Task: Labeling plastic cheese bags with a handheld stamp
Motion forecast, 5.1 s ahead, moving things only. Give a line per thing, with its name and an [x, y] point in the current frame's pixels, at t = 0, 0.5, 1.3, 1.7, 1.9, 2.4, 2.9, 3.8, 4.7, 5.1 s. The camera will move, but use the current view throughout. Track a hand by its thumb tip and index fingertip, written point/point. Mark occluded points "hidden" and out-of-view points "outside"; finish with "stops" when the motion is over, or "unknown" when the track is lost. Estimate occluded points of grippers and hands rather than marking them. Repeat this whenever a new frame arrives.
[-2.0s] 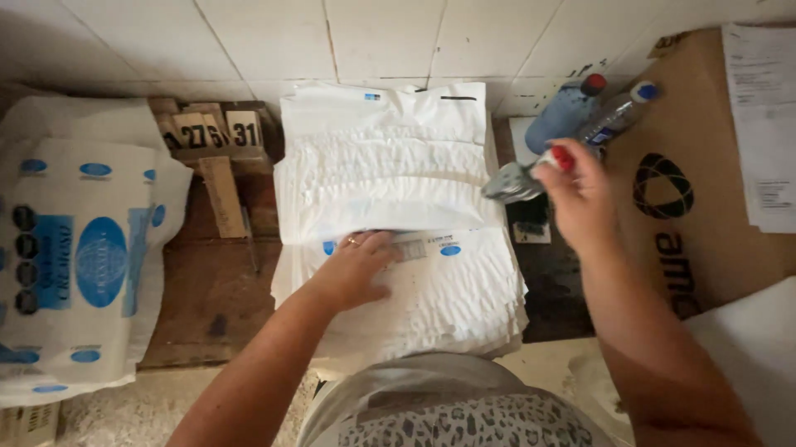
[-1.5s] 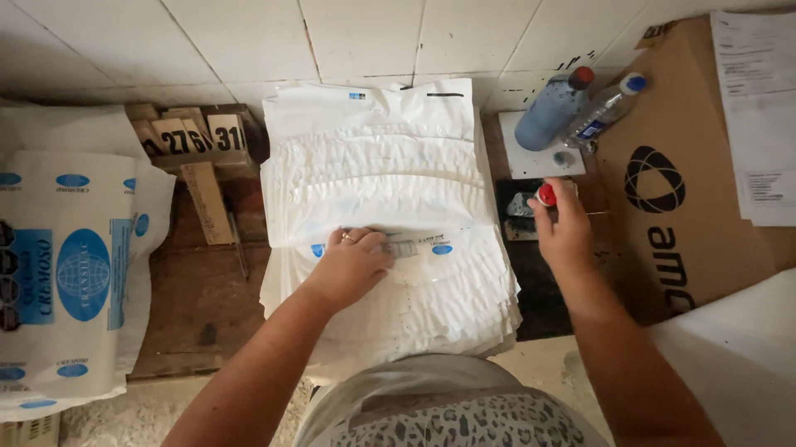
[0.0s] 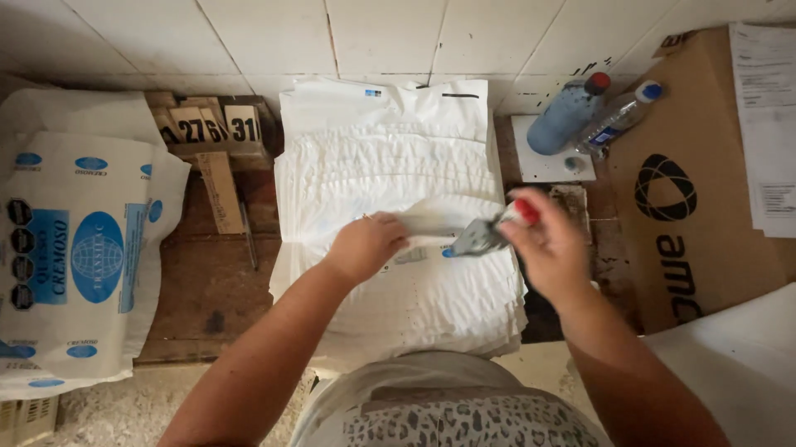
red-knobbed metal hand stamp: [494, 230] [455, 212] [446, 224] [564, 182] [556, 198] [545, 200] [452, 243] [475, 252] [474, 254] [457, 223]
left hand: [406, 243]/[401, 239] [394, 284]/[413, 259] [434, 306]/[438, 290] [401, 284]/[414, 271] [391, 294]/[415, 267] [400, 258]/[397, 258] [394, 224]/[391, 217] [404, 233]/[401, 233] [403, 238]/[399, 235] [413, 307]/[420, 287]
right hand: [505, 225]/[519, 193] [452, 211]/[460, 184] [441, 226]/[448, 199] [566, 181]/[584, 159] [552, 199]/[567, 178] [541, 197]/[558, 178] [444, 251]/[452, 226] [469, 258]/[481, 230] [468, 260]/[481, 228] [455, 223]/[464, 195]

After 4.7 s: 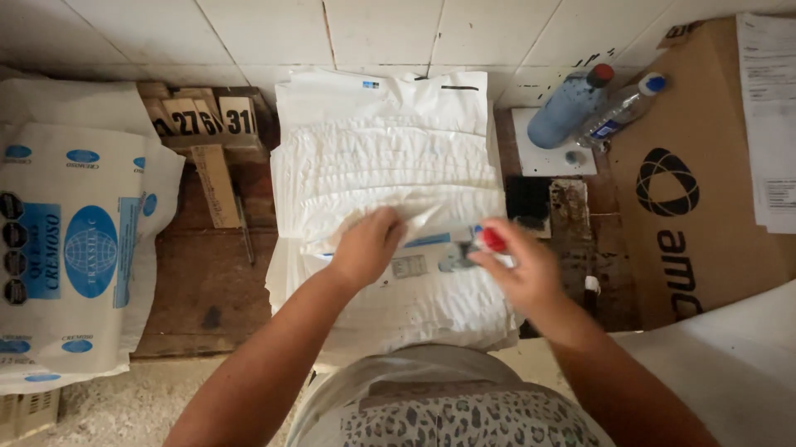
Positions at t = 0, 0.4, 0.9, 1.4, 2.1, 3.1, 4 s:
red-knobbed metal hand stamp: [473, 250] [456, 218] [557, 194] [544, 195] [452, 233] [443, 238] [550, 197]
left hand: [401, 232]/[397, 229] [411, 302]/[418, 281] [406, 273]/[400, 268] [407, 237]/[400, 234] [388, 296]/[400, 271] [384, 216]/[379, 215] [360, 256]/[359, 253]
right hand: [467, 256]/[480, 223] [454, 218]/[463, 189] [556, 194]/[576, 171] [538, 194]/[557, 174] [443, 239]/[451, 209] [436, 248]/[445, 224] [547, 198]/[565, 178]

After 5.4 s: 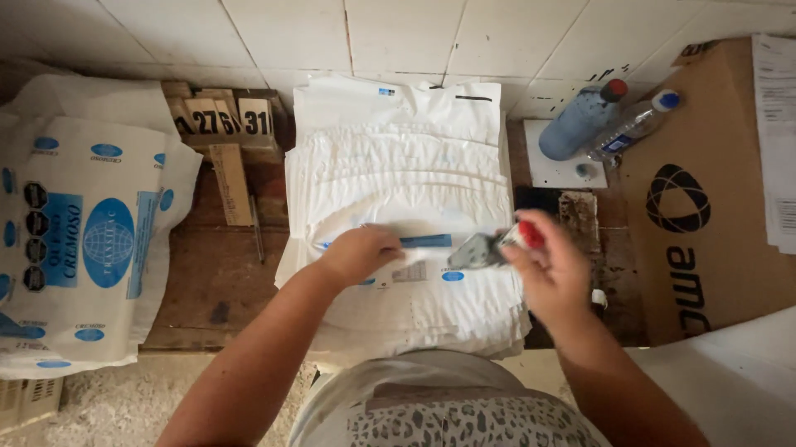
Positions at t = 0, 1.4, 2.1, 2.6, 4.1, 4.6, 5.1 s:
red-knobbed metal hand stamp: [494, 246] [557, 205] [450, 253] [495, 257] [487, 230] [562, 209] [560, 199]
left hand: [399, 254]/[396, 253] [393, 234]/[394, 233] [420, 275]/[432, 256] [400, 254]/[399, 256] [378, 340]/[392, 300] [376, 302]/[380, 301] [385, 275]/[364, 277]
right hand: [508, 250]/[525, 218] [552, 205]/[569, 186] [443, 261]/[449, 235] [509, 261]/[527, 227] [493, 235]/[507, 206] [559, 210]/[579, 189] [558, 196]/[578, 177]

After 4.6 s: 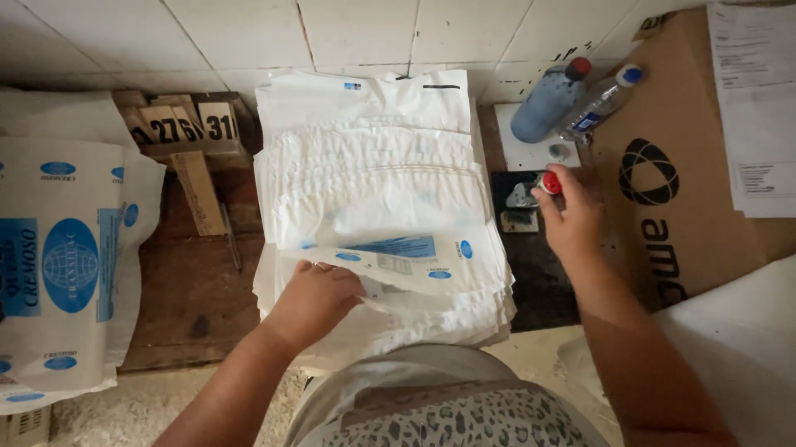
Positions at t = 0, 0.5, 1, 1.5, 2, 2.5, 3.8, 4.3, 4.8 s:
red-knobbed metal hand stamp: [534, 190] [531, 181] [441, 258] [521, 243] [435, 250] [543, 186] [455, 216] [441, 246] [531, 179]
left hand: [357, 300]/[361, 298] [362, 271]/[340, 276] [364, 302]/[378, 269] [330, 290]/[324, 286] [364, 269]/[374, 245] [348, 326]/[359, 305] [378, 293]/[382, 269] [365, 221]/[364, 218] [374, 311]/[385, 276]
right hand: [531, 192]/[548, 169] [529, 178]/[547, 157] [437, 267]/[443, 239] [535, 246]/[554, 214] [429, 257]/[435, 230] [542, 189]/[560, 164] [452, 217]/[466, 186] [434, 256]/[446, 230] [542, 176]/[565, 150]

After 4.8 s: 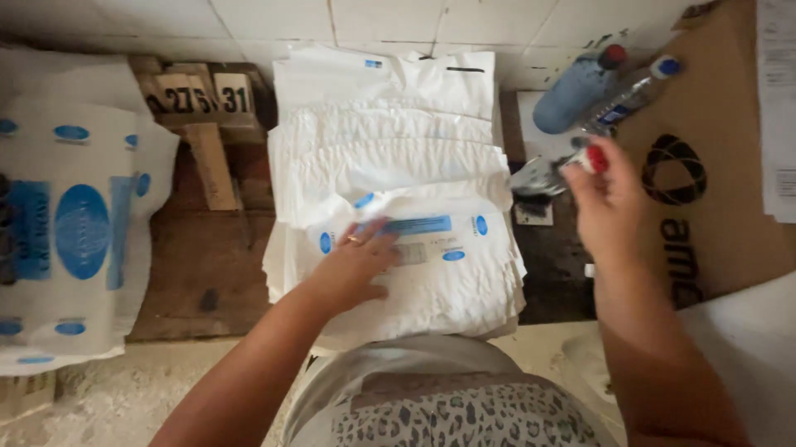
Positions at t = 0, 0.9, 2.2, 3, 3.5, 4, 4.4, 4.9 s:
red-knobbed metal hand stamp: [555, 171] [556, 171] [541, 207] [455, 203] [569, 177] [547, 178] [559, 176] [462, 204]
left hand: [384, 296]/[396, 262] [395, 274]/[396, 270] [403, 249]/[392, 241] [400, 291]/[414, 264] [369, 234]/[365, 236] [388, 247]/[387, 192] [387, 265]/[386, 255] [389, 263]/[387, 255]
right hand: [566, 168]/[594, 143] [557, 171]/[579, 147] [565, 206]/[586, 178] [455, 200]/[466, 171] [564, 180]/[585, 155] [543, 180]/[563, 159] [567, 168]/[593, 144] [458, 203]/[472, 171]

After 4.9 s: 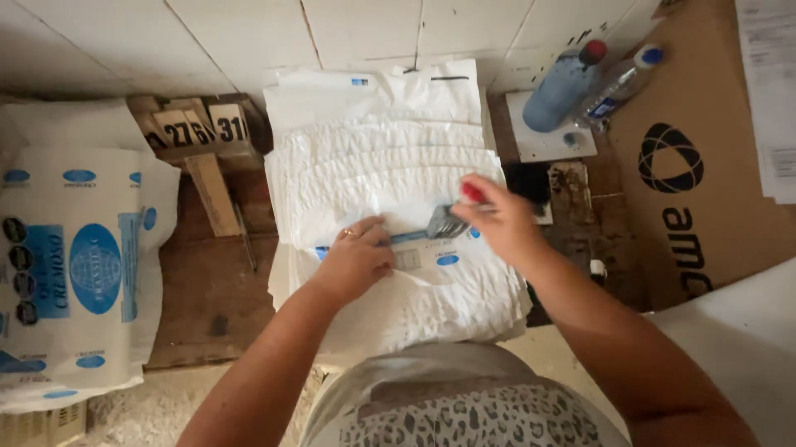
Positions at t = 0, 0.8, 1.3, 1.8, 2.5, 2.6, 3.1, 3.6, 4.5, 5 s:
red-knobbed metal hand stamp: [455, 211] [501, 203] [567, 176] [548, 179] [440, 249] [447, 234] [464, 254] [491, 208] [555, 177] [533, 195]
left hand: [389, 274]/[387, 266] [404, 281]/[405, 268] [389, 219]/[383, 217] [414, 282]/[418, 223] [377, 310]/[387, 286] [378, 302]/[387, 279] [376, 242]/[376, 237] [372, 227]/[362, 224] [380, 309]/[394, 271] [374, 310]/[383, 271]
right hand: [451, 211]/[462, 178] [509, 204]/[526, 175] [570, 178]/[589, 156] [550, 176]/[566, 152] [433, 258]/[441, 232] [435, 240]/[442, 213] [463, 265]/[472, 234] [502, 197]/[513, 171] [554, 181]/[573, 157] [539, 197]/[559, 171]

